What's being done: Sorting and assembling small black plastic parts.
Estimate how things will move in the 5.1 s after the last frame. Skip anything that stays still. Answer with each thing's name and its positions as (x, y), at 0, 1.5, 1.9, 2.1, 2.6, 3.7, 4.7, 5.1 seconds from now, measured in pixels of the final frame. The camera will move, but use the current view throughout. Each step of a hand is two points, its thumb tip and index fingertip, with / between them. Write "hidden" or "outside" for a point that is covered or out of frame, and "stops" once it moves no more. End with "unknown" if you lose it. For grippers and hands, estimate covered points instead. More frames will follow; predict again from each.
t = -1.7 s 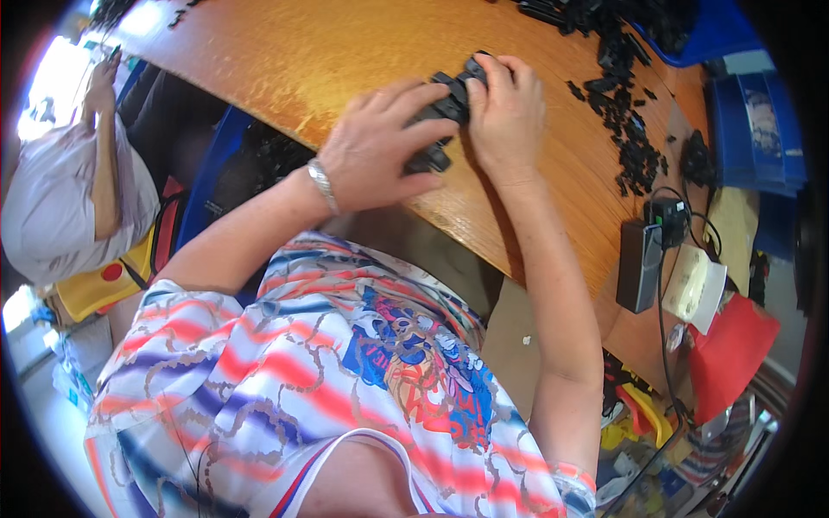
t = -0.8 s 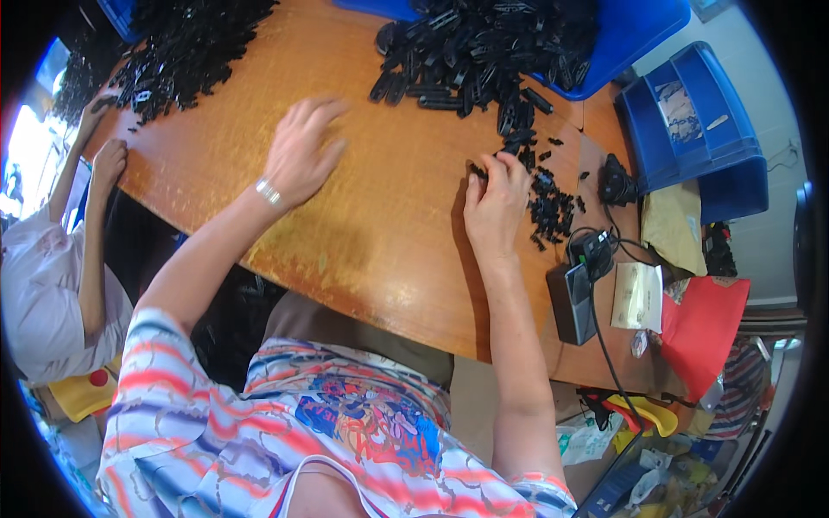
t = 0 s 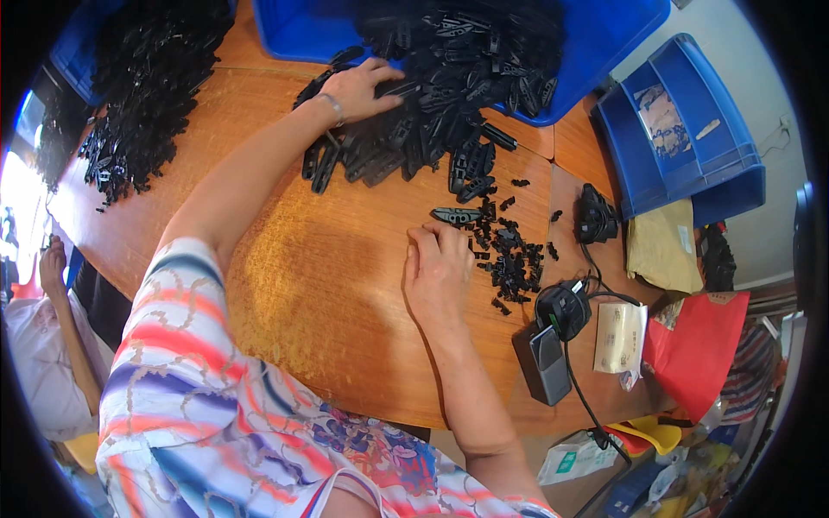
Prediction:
heap of black oblong plastic shells: (389, 119) (374, 157) (374, 157) (394, 118) (343, 163) (336, 156) (304, 238) (304, 238)
left hand: (398, 102)/(399, 71) outside (438, 23)/(430, 18) (428, 47)/(423, 36) (381, 2)/outside (365, 85)/(358, 75) (334, 211)/(340, 179) (321, 285)/(319, 263)
right hand: (414, 247)/(416, 233) (404, 285)/(405, 260) (408, 269)/(408, 256) (411, 263)/(410, 251) (410, 272)/(408, 258) (413, 248)/(413, 242) (422, 242)/(422, 232) (427, 265)/(430, 255)

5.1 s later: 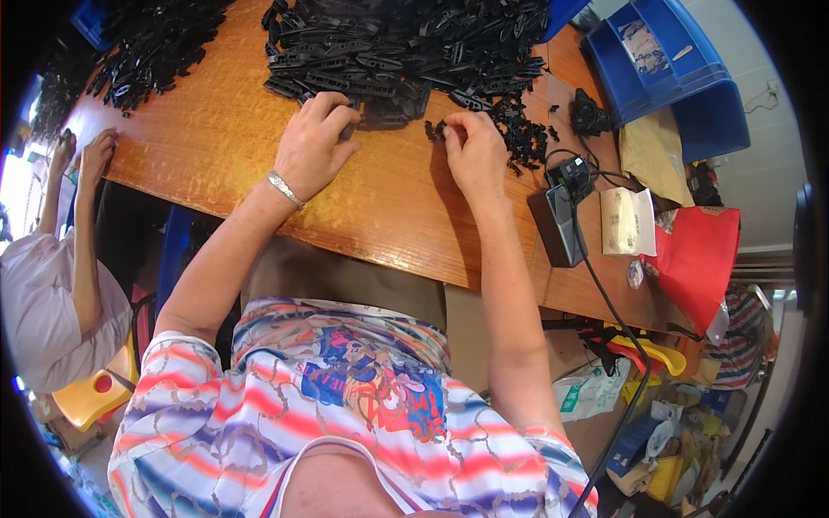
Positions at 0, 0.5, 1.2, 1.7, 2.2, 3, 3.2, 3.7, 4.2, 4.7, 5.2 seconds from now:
black oblong plastic shell: (342, 124) (344, 148) (346, 164) (362, 166) (364, 166) (374, 180) (371, 184) (352, 195) stops
black oblong plastic shell: hidden hidden hidden hidden hidden hidden hidden (316, 117) (342, 167) (335, 161) (364, 153)
small black plastic clip: (442, 128) (430, 136) (378, 167) (381, 160) (377, 169) hidden hidden hidden hidden hidden hidden
small black plastic clip: hidden hidden (454, 138) (454, 138) (454, 138) (454, 138) (454, 138) (448, 147) (366, 168) (353, 161) (370, 154)
left hand: (353, 143)/(355, 118) (335, 164)/(344, 131) (340, 174)/(339, 153) (361, 192)/(363, 157) (363, 172)/(366, 154) (363, 165)/(356, 163) (355, 170)/(349, 168) (308, 117)/(320, 99) (338, 161)/(344, 153) (329, 174)/(323, 159) (357, 172)/(352, 161)
right hand: (449, 128)/(451, 121) (431, 141)/(440, 135) (386, 176)/(392, 171) (386, 173)/(392, 169) (385, 175)/(389, 171) (377, 176)/(397, 174) (379, 184)/(394, 183) (455, 155)/(461, 145) (379, 179)/(378, 168) (366, 170)/(369, 162) (381, 162)/(383, 155)

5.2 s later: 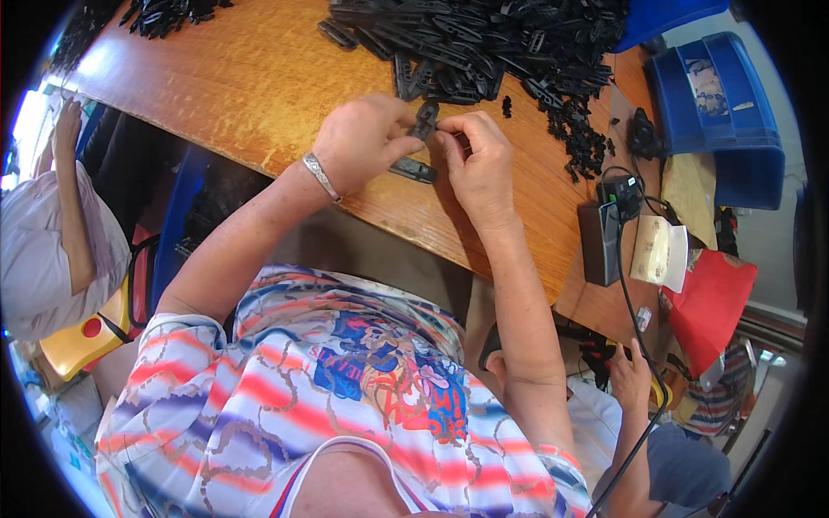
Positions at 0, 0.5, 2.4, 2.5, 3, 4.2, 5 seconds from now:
black oblong plastic shell: (424, 123) (438, 135) (429, 159) stops
black oblong plastic shell: hidden hidden (415, 114) (416, 115) (406, 118) (447, 150) (447, 150)
black oblong plastic shell: hidden hidden (412, 80) (412, 80) (412, 80) (416, 82) (418, 123)
small black plastic clip: (506, 106) (506, 106) (459, 124) (453, 124) (416, 123) hidden hidden
left hand: (410, 141)/(406, 128) (412, 133)/(417, 117) (393, 124)/(390, 117) (396, 125)/(393, 118) (393, 127)/(395, 108) (397, 90)/(408, 76) (413, 131)/(411, 115)
right hand: (440, 136)/(445, 129) (447, 144)/(451, 138) (468, 132)/(472, 124) (461, 132)/(466, 125) (422, 129)/(428, 121) (509, 123)/(518, 123) (513, 130)/(514, 123)

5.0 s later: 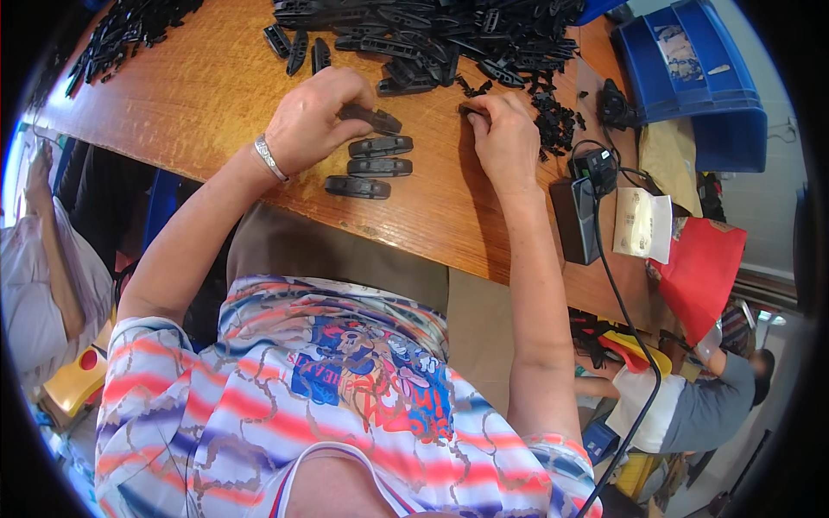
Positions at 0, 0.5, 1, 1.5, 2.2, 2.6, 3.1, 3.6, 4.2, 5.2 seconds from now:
black oblong plastic shell: (372, 119) (387, 118) (386, 117) (412, 117) (396, 125) (394, 125) (404, 132) (401, 140) stops
black oblong plastic shell: hidden hidden hidden hidden hidden hidden hidden (403, 86) (402, 95) (428, 106)
small black plastic clip: (466, 109) (410, 123) (406, 122) (434, 122) (404, 122) hidden hidden hidden hidden hidden
small black plastic clip: hidden hidden hidden hidden hidden hidden hidden (488, 110) (437, 109) (453, 107)
left hand: (368, 127)/(364, 111) (378, 123)/(381, 106) (375, 125)/(379, 106) (405, 127)/(407, 107) (379, 130)/(383, 110) (382, 130)/(384, 110) (393, 118)/(377, 117) (395, 99)/(395, 79) (385, 98)/(381, 85) (413, 121)/(408, 113)
right hand: (475, 114)/(475, 107) (417, 131)/(425, 125) (418, 133)/(421, 126) (440, 138)/(446, 132) (415, 135)/(419, 128) (411, 130)/(409, 123) (402, 129)/(420, 129) (498, 112)/(503, 105) (439, 122)/(449, 117) (452, 121)/(460, 119)

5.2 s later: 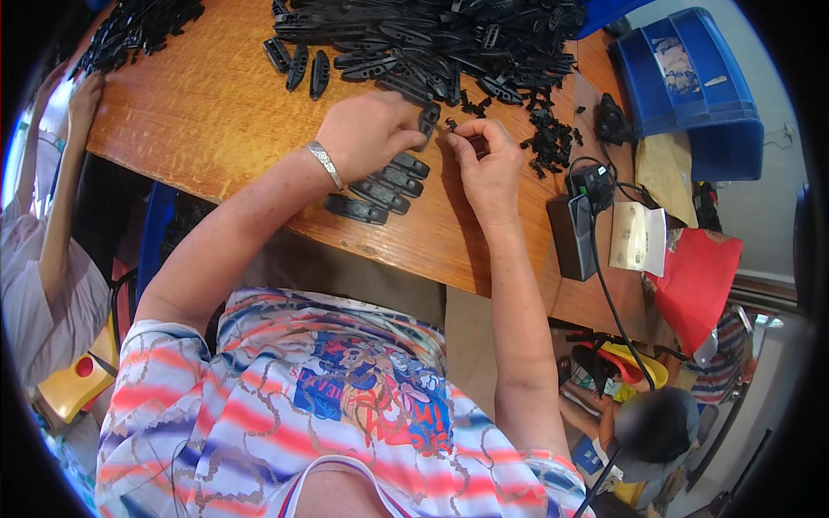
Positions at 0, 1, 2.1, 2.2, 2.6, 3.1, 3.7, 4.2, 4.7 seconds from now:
black oblong plastic shell: (426, 124) (404, 129) (420, 151) stops
black oblong plastic shell: hidden (408, 90) (415, 96) (413, 96) (421, 124) (417, 108) (413, 114) stops
small black plastic clip: (451, 124) (414, 132) hidden hidden hidden hidden hidden hidden hidden
small black plastic clip: hidden hidden hidden hidden (475, 118) (463, 127) (452, 125) (422, 114) (411, 117)
left hand: (412, 139)/(407, 131) (390, 132)/(393, 113) (398, 112)/(396, 102) (392, 100)/(398, 88) (404, 113)/(403, 104) (401, 114)/(398, 100) (393, 117)/(398, 100) (392, 114)/(397, 100) (402, 117)/(401, 107)
right hand: (450, 139)/(458, 137) (417, 134)/(422, 129) (461, 136)/(471, 139) (478, 127)/(485, 125) (475, 124)/(485, 115) (452, 139)/(471, 143) (454, 139)/(463, 138) (427, 122)/(434, 117) (416, 124)/(424, 118)

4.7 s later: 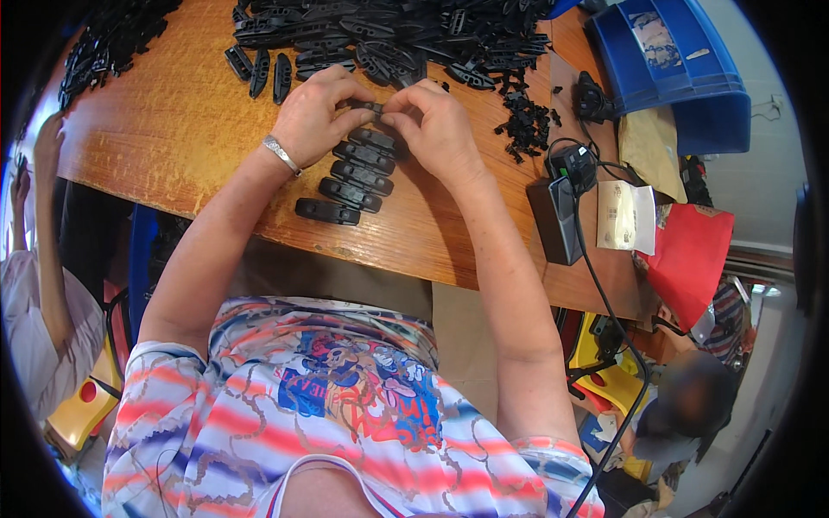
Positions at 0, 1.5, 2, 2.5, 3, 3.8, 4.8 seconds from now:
black oblong plastic shell: (372, 111) (380, 142) stops
black oblong plastic shell: hidden (334, 67) (375, 108) (375, 115) (380, 98) (379, 116) (384, 124)
small black plastic clip: hidden hidden (446, 103) (397, 118) (412, 106) (420, 103) hidden
left hand: (369, 113)/(367, 102) (333, 78)/(335, 58) (363, 99)/(366, 90) (352, 113)/(355, 99) (364, 111)/(363, 94) (363, 117)/(369, 97) (368, 110)/(354, 106)
right hand: (384, 118)/(392, 111) (449, 105)/(458, 95) (450, 112)/(455, 105) (401, 130)/(407, 125) (414, 122)/(421, 118) (419, 118)/(426, 115) (382, 117)/(393, 117)

